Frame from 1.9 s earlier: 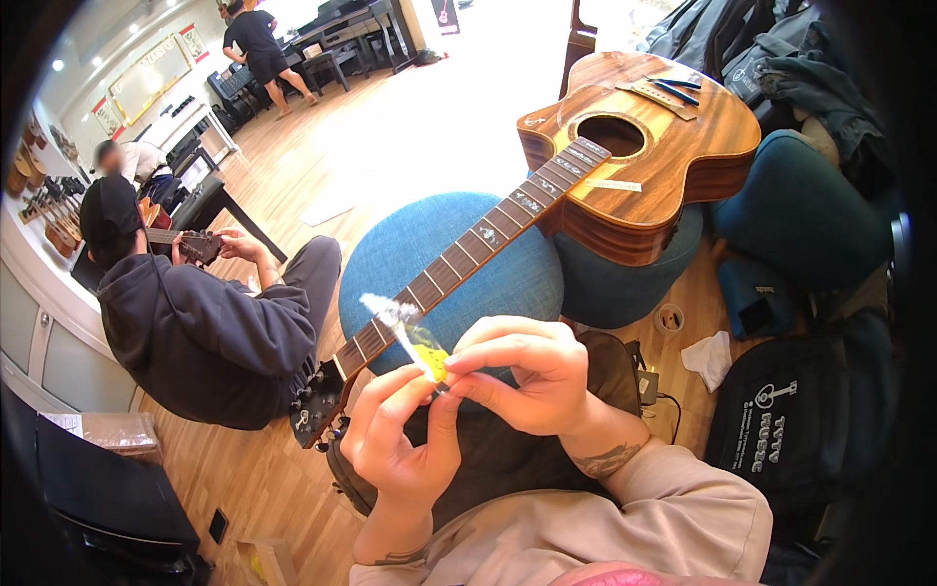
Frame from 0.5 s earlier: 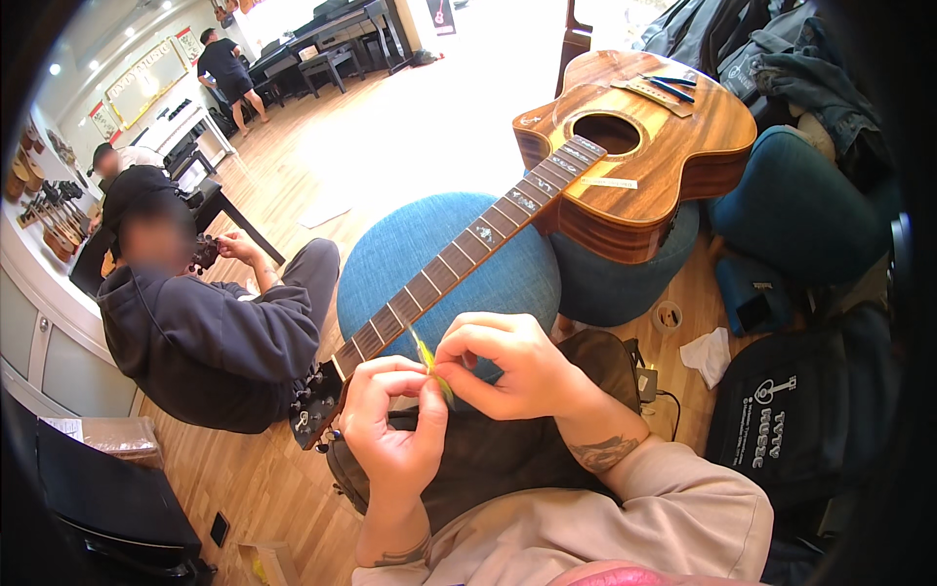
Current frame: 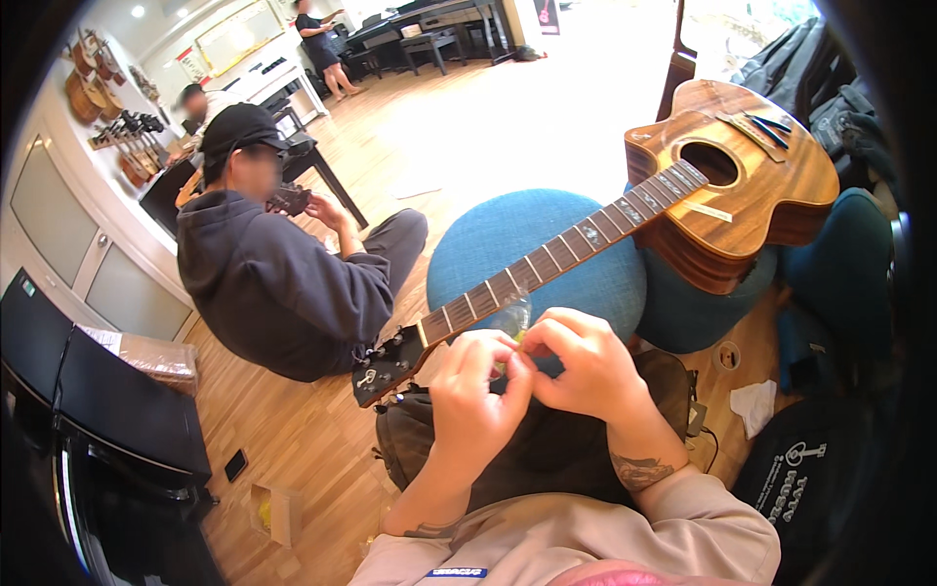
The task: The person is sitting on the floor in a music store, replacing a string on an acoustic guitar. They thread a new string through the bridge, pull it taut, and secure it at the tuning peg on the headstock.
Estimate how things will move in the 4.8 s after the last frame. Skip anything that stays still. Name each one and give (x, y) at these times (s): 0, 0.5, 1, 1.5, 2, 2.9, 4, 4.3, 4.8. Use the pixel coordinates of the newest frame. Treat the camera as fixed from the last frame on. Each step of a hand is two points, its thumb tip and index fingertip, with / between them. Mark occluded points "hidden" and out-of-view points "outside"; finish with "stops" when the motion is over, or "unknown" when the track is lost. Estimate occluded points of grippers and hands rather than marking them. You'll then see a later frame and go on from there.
clear plastic string packet with yellow label: (511, 334) (511, 348) (523, 338) (505, 328) (506, 317) (422, 360) (356, 449) (361, 476) (368, 487)
thin metal guitar string: hidden (503, 342) (514, 336) (505, 326) (498, 317) (516, 342) (436, 466) (438, 472) (435, 481)
left hand: (516, 355)/(507, 356) (482, 351)/(478, 349) (489, 336)/(485, 325) (487, 331)/(492, 321) (477, 336)/(484, 322) (417, 391)/(386, 359) (359, 471)/(341, 460) (360, 488)/(351, 482) (365, 495)/(354, 490)
right hand: (528, 359)/(536, 352) (533, 350)/(544, 348) (539, 341)/(557, 336) (518, 339)/(515, 331) (519, 329)/(520, 326) (519, 333)/(503, 331) (412, 440)/(404, 443) (409, 456)/(402, 455) (409, 460)/(407, 457)

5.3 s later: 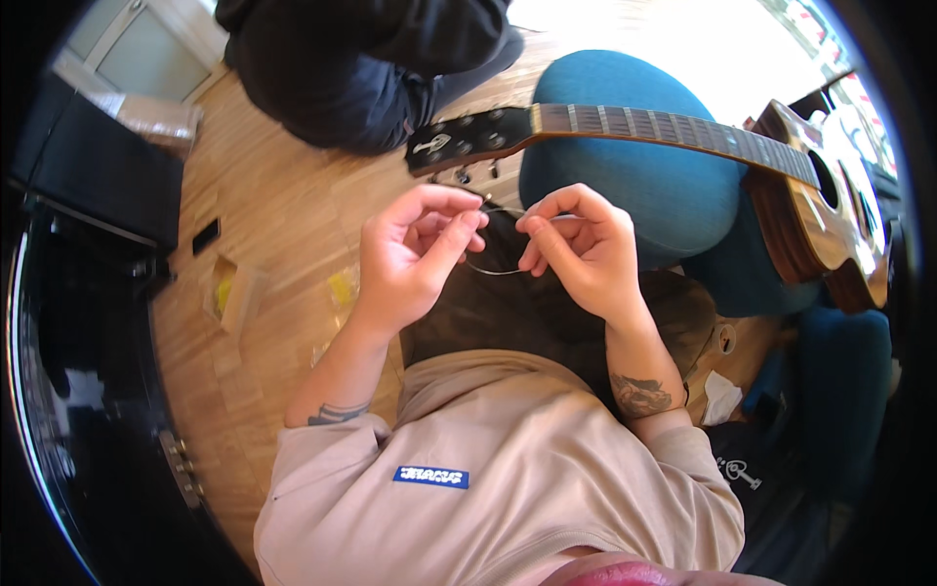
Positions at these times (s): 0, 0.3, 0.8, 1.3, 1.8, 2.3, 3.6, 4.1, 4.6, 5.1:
thin metal guitar string: (498, 270) (540, 251) (578, 244) (615, 244) (625, 351) (585, 240) (667, 219) (685, 220) (723, 173) (759, 124)
left hand: (472, 220)/(476, 202) (523, 217)/(523, 212) (502, 158)/(494, 158) (358, 142)/(368, 130) (477, 190)/(476, 162) (588, 253)/(587, 217) (560, 209)/(570, 161) (679, 220)/(681, 201) (595, 89)/(577, 102) (686, 77)/(685, 84)
right hand: (528, 220)/(536, 221) (564, 218)/(566, 218) (615, 180)/(614, 172) (684, 184)/(679, 191) (713, 238)/(707, 213) (617, 266)/(601, 251) (693, 229)/(693, 229) (688, 232)/(690, 226) (839, 296)/(881, 312) (765, 173)/(782, 120)

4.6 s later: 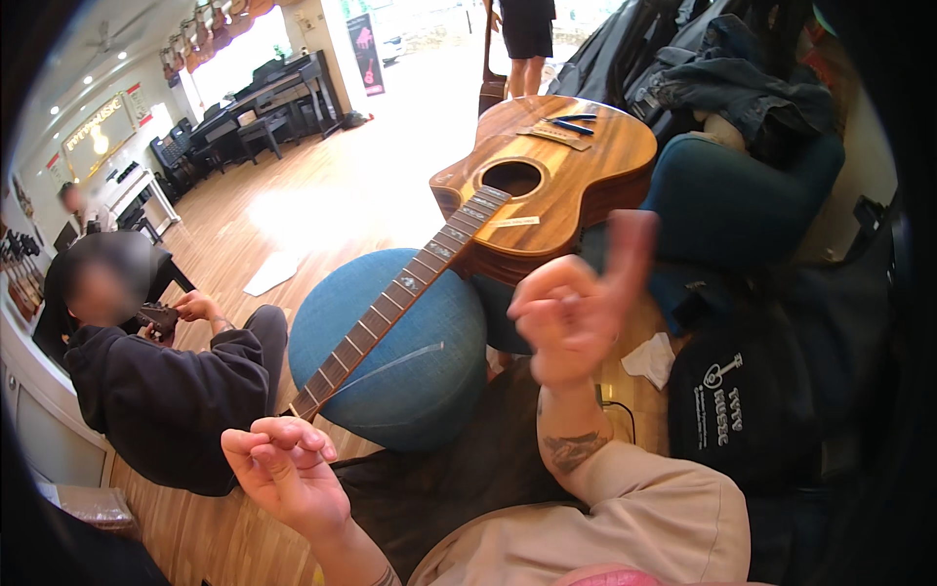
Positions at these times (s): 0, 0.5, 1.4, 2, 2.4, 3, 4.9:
thin metal guitar string: (381, 369) (352, 328) (378, 350) (407, 335) (466, 294) (520, 327) (549, 177)
left hand: (259, 448)/(271, 444) (281, 387)/(295, 374) (266, 451)/(275, 437) (406, 375)/(380, 338) (450, 298)/(447, 284) (598, 319)/(596, 320) (558, 170)/(555, 171)
right hand: (538, 313)/(599, 239) (397, 336)/(373, 283) (445, 270)/(439, 256) (434, 323)/(438, 314) (486, 296)/(489, 286) (621, 333)/(619, 325) (585, 189)/(579, 176)

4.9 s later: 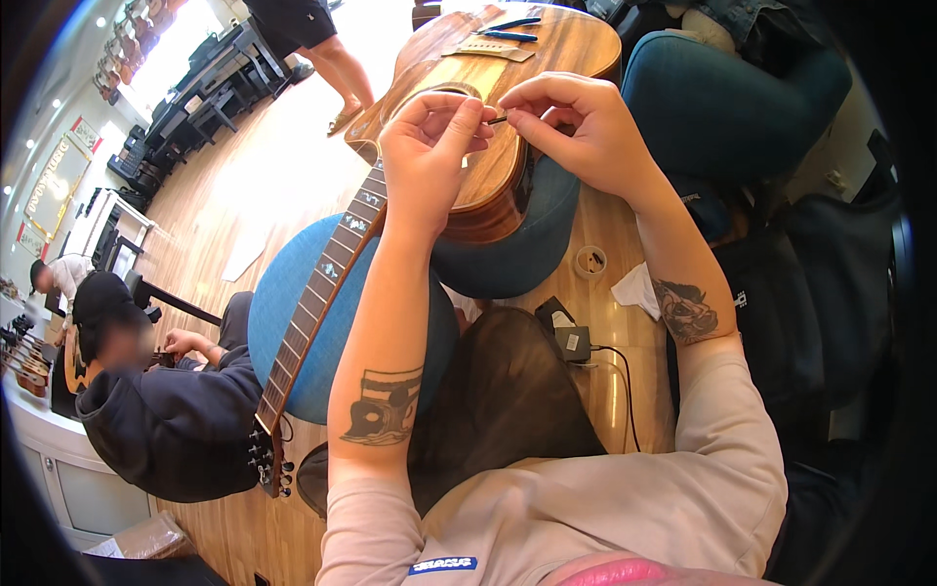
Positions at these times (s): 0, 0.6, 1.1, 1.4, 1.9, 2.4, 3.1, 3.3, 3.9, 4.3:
thin metal guitar string: (466, 111) (456, 112) (441, 102) (434, 106) (452, 95) (432, 59) (466, 47) stops
small black bridge pin: (496, 120) (485, 110) (484, 99) (488, 100) (468, 96) (461, 13) (482, 35) (475, 41) (475, 45) (471, 50)
left hand: (475, 100)/(474, 101) (470, 107)/(468, 103) (451, 105)/(453, 98) (416, 114)/(419, 103) (449, 100)/(448, 88) (419, 62)/(418, 68) (463, 43)/(456, 52) (461, 42)/(452, 51) (466, 41)/(453, 47) (468, 41)/(456, 46)
right hand: (519, 117)/(509, 102) (502, 113)/(489, 99) (505, 102)/(498, 91) (509, 99)/(503, 90) (486, 100)/(478, 89) (470, 9)/(466, 3) (484, 37)/(484, 30) (478, 38)/(477, 32) stops

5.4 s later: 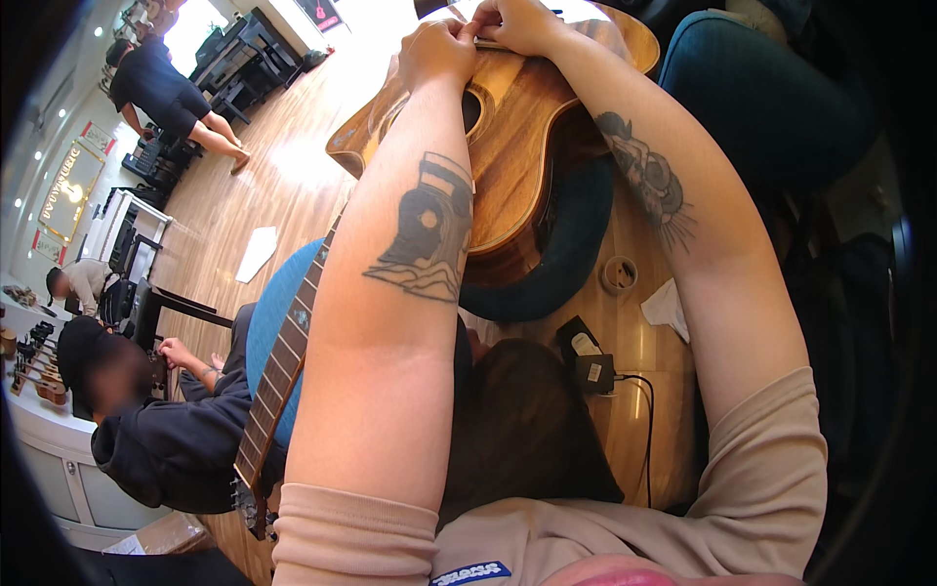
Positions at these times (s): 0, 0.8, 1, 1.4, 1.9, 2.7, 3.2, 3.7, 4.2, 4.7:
thin metal guitar string: hidden hidden hidden (462, 46) (313, 182) (254, 363) (254, 442) (235, 469) (233, 479) (243, 469)
left hand: (473, 27)/(459, 28) (466, 25)/(459, 32) (469, 31)/(457, 34) (422, 27)/(436, 41) (218, 267)/(244, 238) (195, 433)/(208, 423) (224, 435)/(237, 426) (227, 505)/(231, 499) (234, 502)/(234, 489) (245, 477)/(247, 473)
right hand: (472, 42)/(472, 31) (470, 41)/(477, 35) (471, 41)/(478, 38) (497, 36)/(486, 35) (495, 31)/(490, 30) (493, 61)/(491, 54) (251, 429)/(225, 421) (246, 445)/(239, 448) (232, 463)/(228, 464) (246, 464)/(240, 458)

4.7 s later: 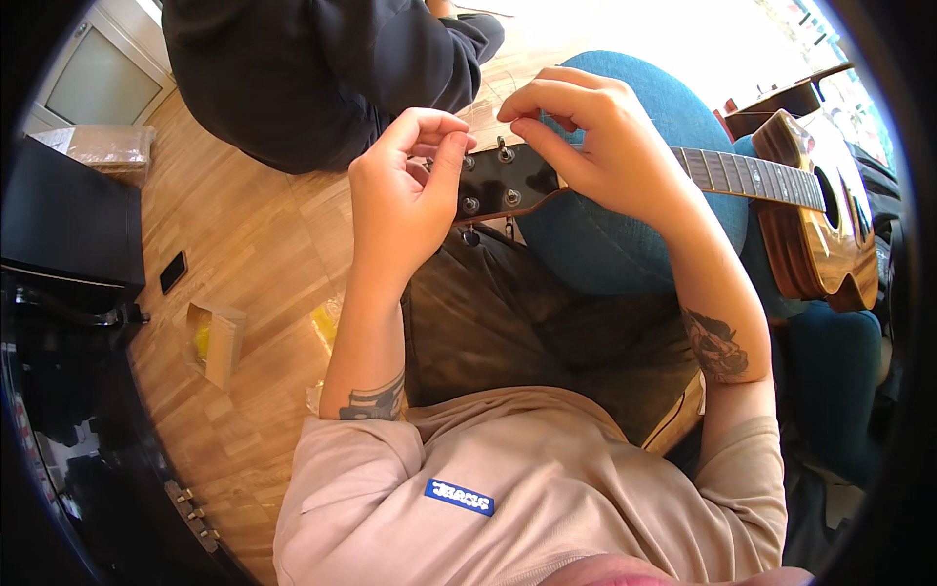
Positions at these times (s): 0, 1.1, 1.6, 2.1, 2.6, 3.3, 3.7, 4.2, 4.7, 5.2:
thin metal guitar string: (486, 125) (506, 138) (506, 145) (505, 143) (502, 147) (500, 153) (498, 163) (504, 176) stops
left hand: (461, 132)/(463, 130) (493, 161)/(487, 148) (499, 166)/(491, 150) (497, 167)/(489, 150) (494, 167)/(487, 150) (488, 171)/(488, 148) (489, 171)/(483, 157) (495, 171)/(496, 153) (488, 167)/(487, 154) (486, 170)/(488, 157)
right hand: (528, 129)/(521, 114) (533, 121)/(533, 118) (524, 130)/(525, 126) (525, 129)/(530, 127) (527, 140)/(528, 134) (528, 147)/(515, 142) (506, 152)/(502, 145) (516, 158)/(512, 146) (517, 161)/(515, 151) (530, 143)/(523, 134)

